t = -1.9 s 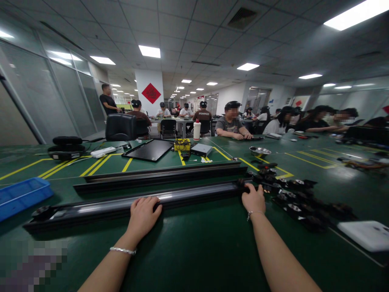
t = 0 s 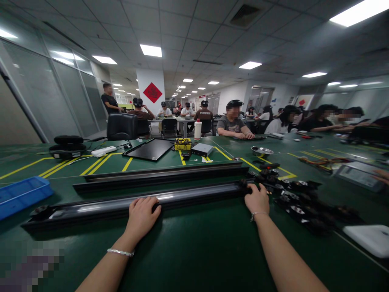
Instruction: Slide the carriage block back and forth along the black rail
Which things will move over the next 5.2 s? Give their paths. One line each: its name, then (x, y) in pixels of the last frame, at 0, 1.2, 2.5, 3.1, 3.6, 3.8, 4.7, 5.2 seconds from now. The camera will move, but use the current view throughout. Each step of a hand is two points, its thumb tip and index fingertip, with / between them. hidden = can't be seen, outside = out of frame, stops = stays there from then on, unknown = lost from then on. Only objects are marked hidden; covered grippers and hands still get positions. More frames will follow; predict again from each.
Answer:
black carriage block: (245, 185) (247, 185) (249, 182) (249, 183) (249, 183) (250, 183) (252, 182) (253, 181)

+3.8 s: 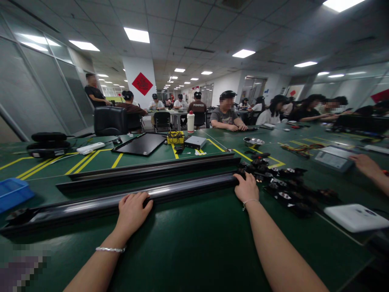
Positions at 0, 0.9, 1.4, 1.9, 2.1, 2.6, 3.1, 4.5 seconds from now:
black carriage block: (241, 173) (243, 172) (244, 171) (246, 171) (246, 171) (248, 172) stops
right hand: (240, 186)/(235, 176) (242, 186)/(237, 176) (242, 186)/(238, 177) (242, 186)/(240, 177) (242, 185)/(240, 176) (242, 185)/(242, 176) (244, 184)/(244, 176) (250, 181)/(256, 171)

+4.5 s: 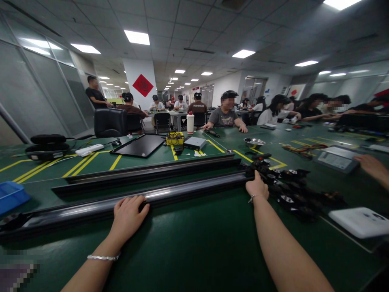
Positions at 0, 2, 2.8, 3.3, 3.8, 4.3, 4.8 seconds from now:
black carriage block: (11, 222) hidden hidden (30, 219) (33, 218) (45, 216) (48, 216)
right hand: (250, 183)/(257, 172) (212, 182)/(208, 175) (150, 206)/(154, 191) (148, 213)/(146, 194) stops

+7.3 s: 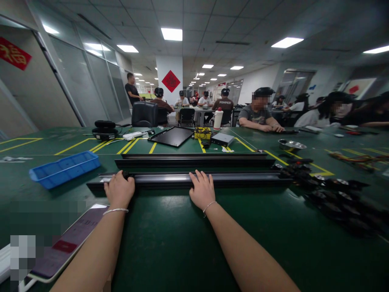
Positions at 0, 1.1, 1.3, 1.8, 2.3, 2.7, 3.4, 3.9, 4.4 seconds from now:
black carriage block: (123, 178) (124, 177) (126, 176) (127, 176) (127, 177) (128, 176) (131, 177) stops
left hand: (130, 176)/(122, 172) (131, 176)/(123, 173) (131, 176)/(124, 173) (133, 175)/(125, 173) (134, 175)/(127, 173) (135, 175)/(127, 173) (137, 175)/(131, 173) stops

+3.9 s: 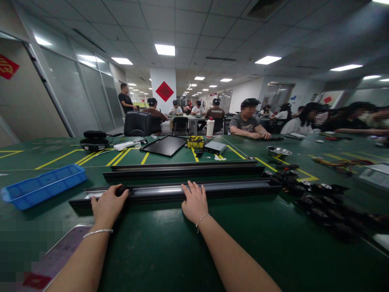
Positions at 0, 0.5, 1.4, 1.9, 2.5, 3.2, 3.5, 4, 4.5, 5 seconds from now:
black carriage block: (120, 191) (122, 190) (122, 191) (130, 191) (133, 191) (135, 191) (137, 190) (140, 190) stops
left hand: (128, 189)/(121, 187) (129, 189)/(122, 187) (129, 188)/(123, 187) (134, 189)/(131, 186) (138, 191)/(131, 184) (138, 192)/(134, 183) (140, 193)/(136, 183) (140, 193)/(138, 184) stops

